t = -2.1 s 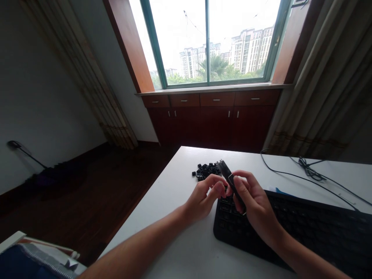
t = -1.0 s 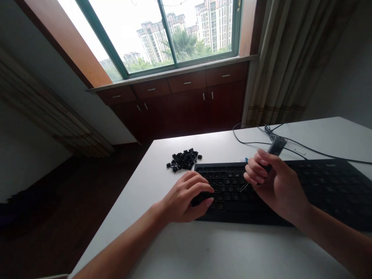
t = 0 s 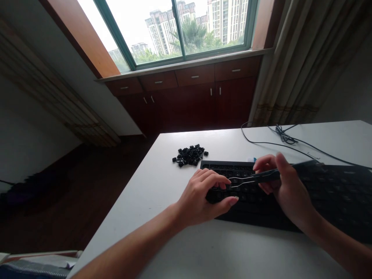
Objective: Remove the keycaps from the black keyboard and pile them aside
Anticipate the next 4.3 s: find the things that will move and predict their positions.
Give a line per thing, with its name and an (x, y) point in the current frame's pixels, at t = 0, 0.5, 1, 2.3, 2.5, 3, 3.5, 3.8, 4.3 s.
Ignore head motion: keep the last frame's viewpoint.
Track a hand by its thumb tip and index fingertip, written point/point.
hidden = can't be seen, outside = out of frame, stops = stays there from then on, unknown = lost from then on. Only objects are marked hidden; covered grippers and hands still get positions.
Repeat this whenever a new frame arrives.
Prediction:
dark grey wire keycap puller: (269, 176) (266, 175) (267, 179) (252, 198) (252, 197) (252, 203) (251, 205) stops
left hand: (235, 201)/(230, 185) (226, 183)/(224, 180) (227, 188)/(228, 177) (237, 206)/(245, 195) (236, 205)/(249, 195) (238, 208)/(244, 195) (236, 207)/(245, 192) (238, 208)/(246, 197) (239, 213)/(246, 202)
right hand: (276, 152)/(257, 171) (255, 161)/(250, 176) (247, 169)/(244, 175) (238, 192)/(234, 179) (240, 191)/(235, 179) (239, 196)/(230, 185) (238, 200)/(228, 189) (236, 202)/(231, 192) (236, 212)/(226, 191)

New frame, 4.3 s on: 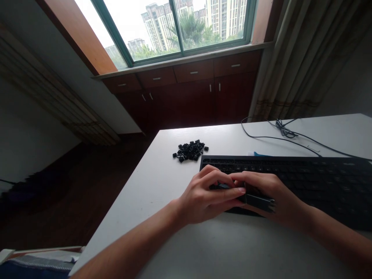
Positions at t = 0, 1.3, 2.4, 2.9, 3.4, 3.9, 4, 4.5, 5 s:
dark grey wire keycap puller: (253, 198) (252, 198) (253, 183) (256, 170) (255, 172) (259, 176) (263, 183) (267, 162) (262, 177)
left hand: (240, 203)/(247, 193) (239, 202)/(248, 195) (228, 189)/(230, 178) (227, 183)/(224, 178) (223, 178)/(226, 176) (231, 184)/(233, 173) (233, 187)/(234, 176) (227, 180)/(229, 166) (231, 190)/(227, 186)
right hand: (236, 203)/(227, 183) (237, 207)/(227, 185) (252, 171)/(237, 174) (258, 155)/(244, 167) (258, 157)/(246, 172) (248, 173)/(243, 175) (239, 189)/(238, 179) (244, 172)/(242, 163) (237, 188)/(234, 178)

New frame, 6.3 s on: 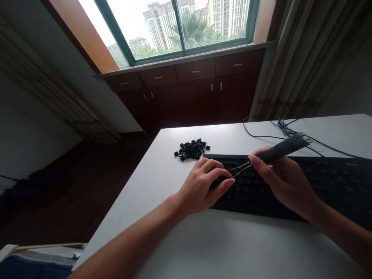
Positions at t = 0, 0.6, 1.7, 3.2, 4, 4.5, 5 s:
dark grey wire keycap puller: (273, 153) (262, 159) (256, 161) (256, 159) (256, 160) (233, 158) (224, 151)
left hand: (232, 182)/(233, 177) (231, 185)/(235, 180) (232, 185)/(236, 180) (235, 187)/(237, 179) (235, 187)/(235, 177) (233, 184)/(224, 180) (217, 180)/(216, 173)
right hand: (253, 160)/(251, 160) (246, 171)/(246, 168) (242, 173)/(242, 170) (242, 175)/(243, 170) (239, 175)/(240, 170) (231, 173)/(232, 168) (214, 157)/(218, 167)

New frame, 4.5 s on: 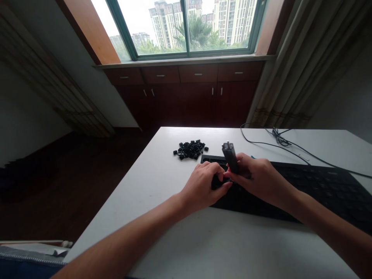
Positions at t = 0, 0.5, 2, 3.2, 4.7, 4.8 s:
dark grey wire keycap puller: (231, 160) (224, 153) (213, 156) (239, 144) (236, 145) (235, 146)
left hand: (229, 185)/(220, 181) (215, 180)/(215, 173) (225, 172)/(222, 159) (226, 182)/(224, 173) (193, 154)/(197, 151) (192, 154)/(197, 151)
right hand: (229, 174)/(229, 169) (215, 158)/(216, 168) (205, 158)/(211, 167) (243, 132)/(233, 148) (241, 133)/(230, 153) (240, 132)/(230, 153)

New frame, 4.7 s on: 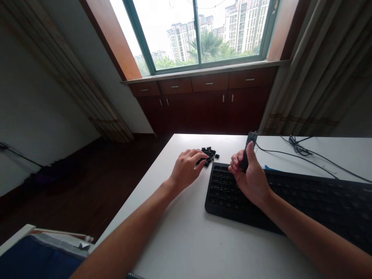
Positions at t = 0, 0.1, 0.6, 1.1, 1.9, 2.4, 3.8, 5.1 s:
dark grey wire keycap puller: (248, 153) (247, 154) (247, 153) (270, 156) (263, 167) (257, 170) (221, 172) (235, 166)
left hand: (204, 161)/(208, 158) (203, 160)/(208, 157) (207, 161)/(210, 158) (232, 187)/(234, 183) (243, 206)/(246, 194) (244, 205)/(246, 196) (247, 194)/(238, 169) (267, 206)/(243, 173)
right hand: (253, 141)/(242, 161) (252, 140)/(242, 161) (252, 138)/(243, 159) (269, 147)/(260, 168) (250, 173)/(250, 185) (246, 179)/(250, 186) (210, 174)/(219, 183) (226, 166)/(234, 180)

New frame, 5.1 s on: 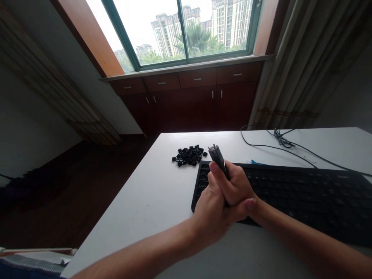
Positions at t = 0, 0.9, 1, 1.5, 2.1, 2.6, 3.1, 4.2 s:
dark grey wire keycap puller: (220, 165) (219, 164) (219, 164) (242, 153) (242, 154) (237, 156) (238, 156) (281, 160)
black keycap: hidden hidden hidden hidden (203, 164) (186, 155) hidden hidden
left hand: (252, 204)/(229, 171) (249, 202)/(227, 170) (249, 204)/(227, 169) (236, 205)/(234, 169) (203, 166)/(208, 165) (187, 154)/(188, 153) (195, 161)/(198, 157) (234, 211)/(238, 207)
right hand: (210, 166)/(219, 179) (208, 164)/(216, 177) (207, 166)/(216, 178) (241, 143)/(233, 165) (238, 147)/(231, 167) (233, 150)/(229, 169) (237, 147)/(230, 167) (284, 149)/(266, 167)

